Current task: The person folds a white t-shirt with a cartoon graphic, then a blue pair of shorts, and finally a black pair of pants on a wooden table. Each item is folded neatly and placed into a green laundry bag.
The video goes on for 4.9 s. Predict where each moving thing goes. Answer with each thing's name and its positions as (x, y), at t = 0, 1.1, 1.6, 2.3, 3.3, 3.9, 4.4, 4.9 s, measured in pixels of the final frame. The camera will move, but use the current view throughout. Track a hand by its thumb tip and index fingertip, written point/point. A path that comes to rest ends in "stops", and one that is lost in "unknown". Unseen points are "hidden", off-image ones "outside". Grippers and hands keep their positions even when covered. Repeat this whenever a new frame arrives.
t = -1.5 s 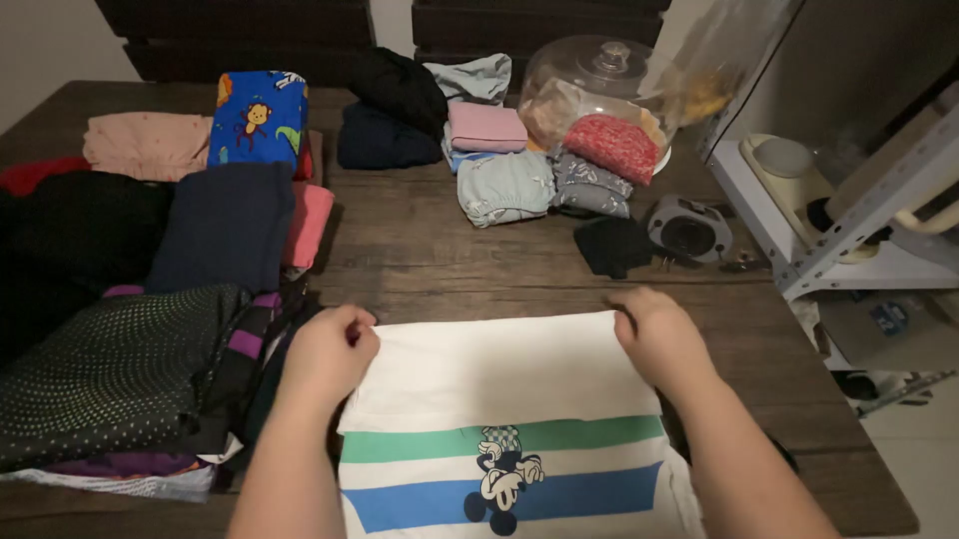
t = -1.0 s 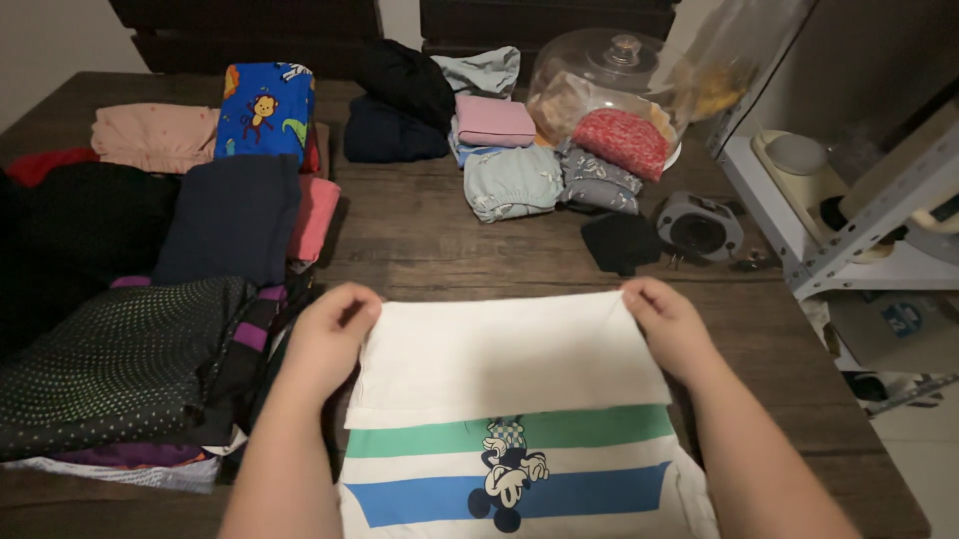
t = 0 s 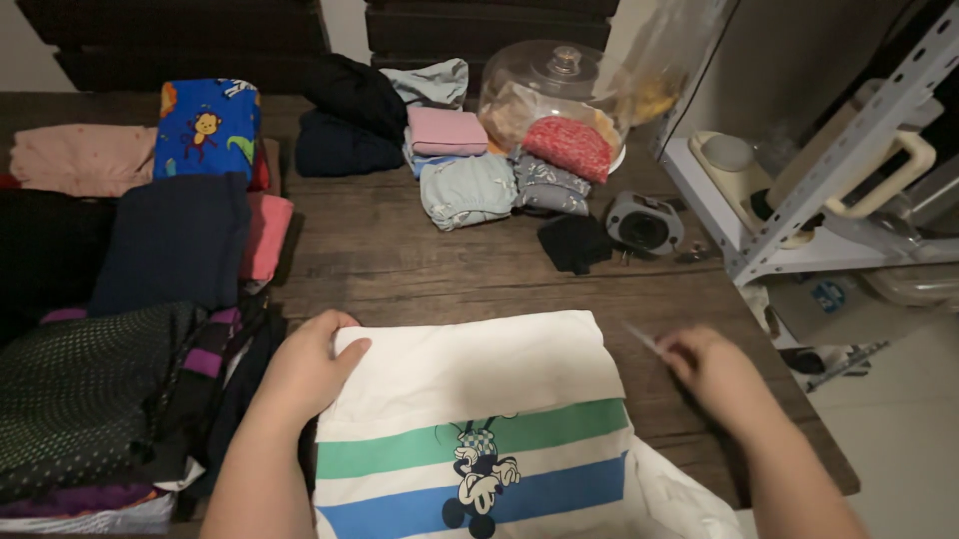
white t-shirt with cartoon graphic and green and blue stripes: (474, 434) (461, 422) (481, 431) (432, 184) (460, 392) (469, 386) (494, 368) (520, 370)
black-handled scissors: (677, 364) (710, 361) stops
left hand: (365, 346)/(357, 331) (315, 324)/(322, 318) (363, 336)/(342, 339) (192, 33)/outside (407, 519)/(410, 494) (458, 302)/(443, 286) (488, 237)/(472, 224) (602, 241)/(607, 241)
right hand: (668, 363)/(663, 349) (579, 300)/(571, 266) (591, 313)/(589, 287) (668, 82)/(715, 8) (623, 387)/(587, 380) (552, 446)/(578, 371) (558, 449)/(606, 377) (623, 443)/(633, 421)

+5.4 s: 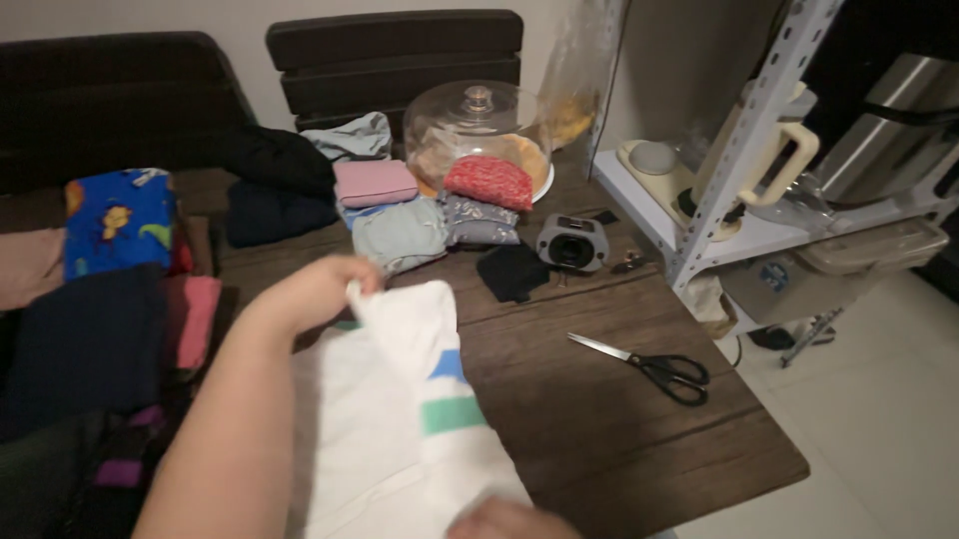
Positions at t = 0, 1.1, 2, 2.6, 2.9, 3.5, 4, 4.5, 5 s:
white t-shirt with cartoon graphic and green and blue stripes: (397, 427) (423, 454) (438, 458) (436, 460) (413, 471) (406, 473) (412, 472) (420, 475) (402, 488)
left hand: (359, 293)/(374, 299) (346, 362)/(331, 323) (365, 328)/(348, 305) (327, 450)/(344, 415) (316, 490)/(320, 474) (314, 522)/(320, 501) (313, 408)/(311, 399) (318, 416)/(298, 393) (299, 483)/(311, 466)
right hand: (494, 526)/(487, 495) (533, 475)/(527, 441) (487, 443)/(492, 386) (500, 406)/(469, 359) (405, 454)/(353, 423) (407, 465)/(356, 478) (384, 442)/(398, 421) (403, 411)/(414, 388) (433, 457)/(402, 424)

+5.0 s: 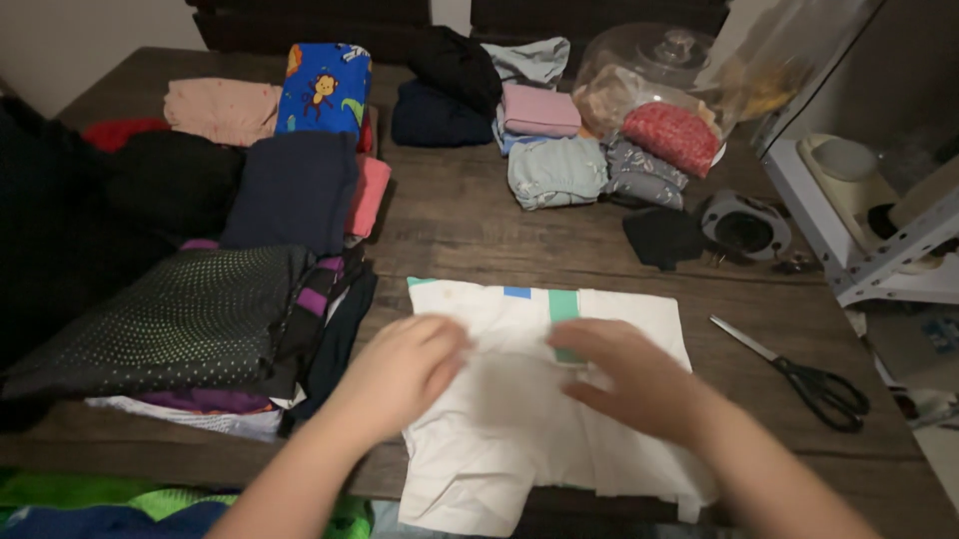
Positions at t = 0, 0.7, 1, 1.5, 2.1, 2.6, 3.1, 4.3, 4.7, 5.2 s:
white t-shirt with cartoon graphic and green and blue stripes: (539, 397) (542, 398) (543, 363) (531, 365) (541, 371) (530, 363) (525, 363) (531, 369) stops
left hand: (457, 360)/(466, 350) (432, 454)/(448, 426) (444, 296)/(404, 249) (426, 351)/(415, 340) (610, 439)/(613, 415) (596, 402)/(596, 390) (452, 295)/(419, 296) (447, 285)/(440, 264) (445, 285)/(438, 260) (447, 280)/(444, 256)
right hand: (570, 381)/(549, 344) (708, 502)/(690, 478) (653, 345)/(664, 332) (654, 359)/(658, 339) (689, 429)/(671, 410) (668, 427)/(657, 414) (538, 313)/(539, 299) (478, 279)/(480, 284) (467, 286)/(467, 285) (629, 337)/(621, 339)

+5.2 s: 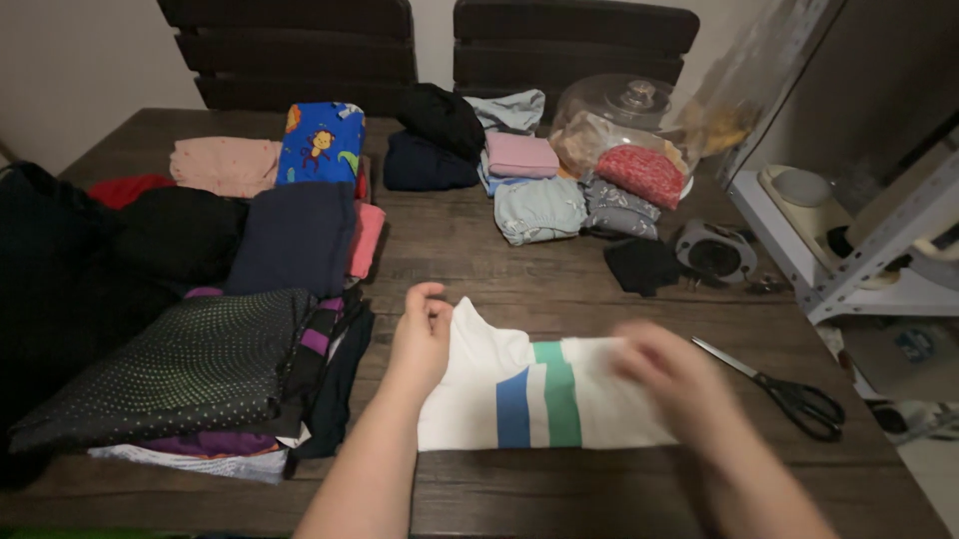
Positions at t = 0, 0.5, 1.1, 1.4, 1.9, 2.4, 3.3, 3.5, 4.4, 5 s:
white t-shirt with cartoon graphic and green and blue stripes: (536, 392) (522, 388) (523, 399) (522, 391) (533, 392) (536, 390) (547, 392) (560, 388) (545, 372) (522, 390)
left hand: (442, 313)/(438, 291) (449, 317)/(453, 293) (431, 404)/(462, 379) (422, 419)/(449, 404) (452, 397)/(398, 377) (446, 400)/(422, 335) (469, 369)/(460, 334) (529, 384)/(523, 329) (529, 392)/(528, 368) (504, 397)/(506, 321)
right hand: (620, 354)/(612, 357) (636, 388)/(627, 341) (522, 363)/(499, 374) (515, 409)/(496, 397) (457, 511)/(450, 417) (480, 450)/(471, 394) (567, 410)/(569, 370) (570, 412)/(569, 370) (551, 382)/(571, 354) (535, 390)/(510, 359)

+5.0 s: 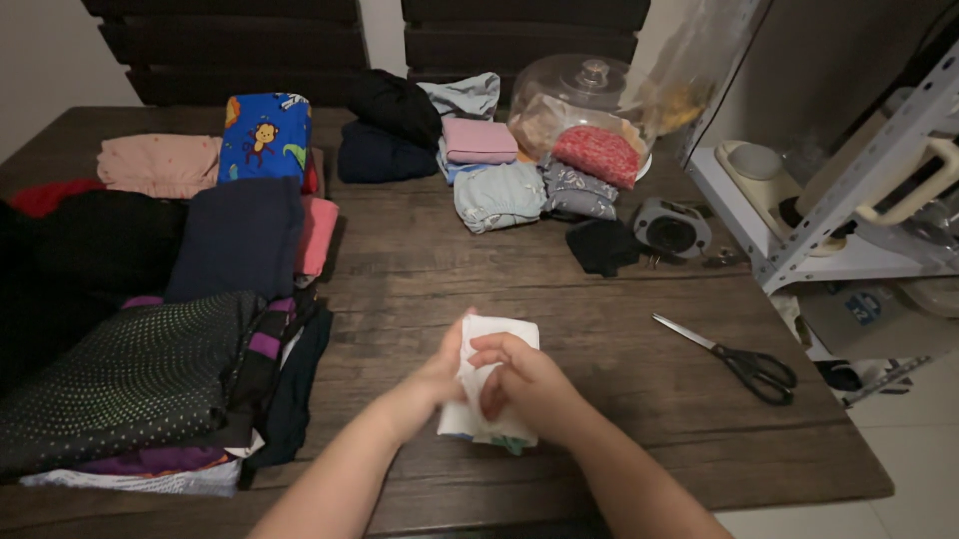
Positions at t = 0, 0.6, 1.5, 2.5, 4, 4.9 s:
white t-shirt with cartoon graphic and green and blue stripes: (489, 380) (487, 377) (486, 372) (474, 372) (483, 397) (565, 427)
left hand: (469, 389)/(471, 312) (458, 379)/(439, 301) (478, 354)/(477, 345) (447, 365)/(444, 323) (467, 407)/(489, 394) (544, 464)/(509, 506)
right hand: (503, 379)/(476, 350) (461, 416)/(455, 325) (457, 421)/(493, 305) (516, 429)/(487, 412) (492, 421)/(482, 401) (574, 438)/(583, 395)

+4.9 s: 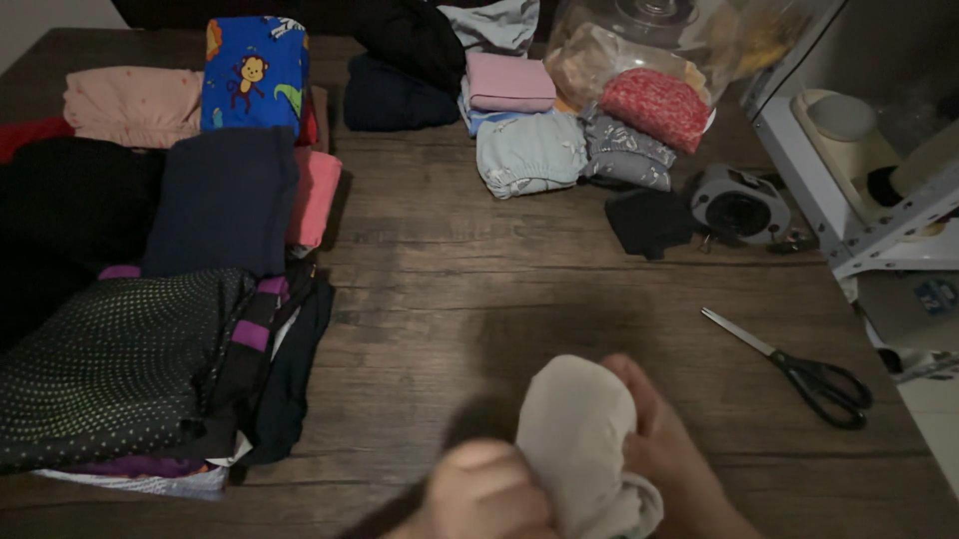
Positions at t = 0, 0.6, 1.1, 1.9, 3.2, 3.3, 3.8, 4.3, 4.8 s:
white t-shirt with cartoon graphic and green and blue stripes: (581, 446) (524, 376) (505, 361) (490, 357) (508, 339) (478, 337) (472, 344) (525, 375) (534, 387)
left hand: (555, 504)/outside (501, 383)/(501, 346) (511, 366)/(521, 352) (434, 373)/(445, 357) (506, 342)/(502, 338) (538, 356)/(517, 335) (548, 362)/(554, 365) (525, 351)/(532, 312) (555, 410)/(545, 340)
right hand: (590, 455)/(603, 401) (583, 425)/(561, 407) (475, 447)/(484, 399) (426, 413)/(454, 382) (536, 445)/(536, 416) (541, 450)/(541, 419) (448, 388)/(456, 360) (478, 434)/(473, 367) (604, 378)/(575, 350)

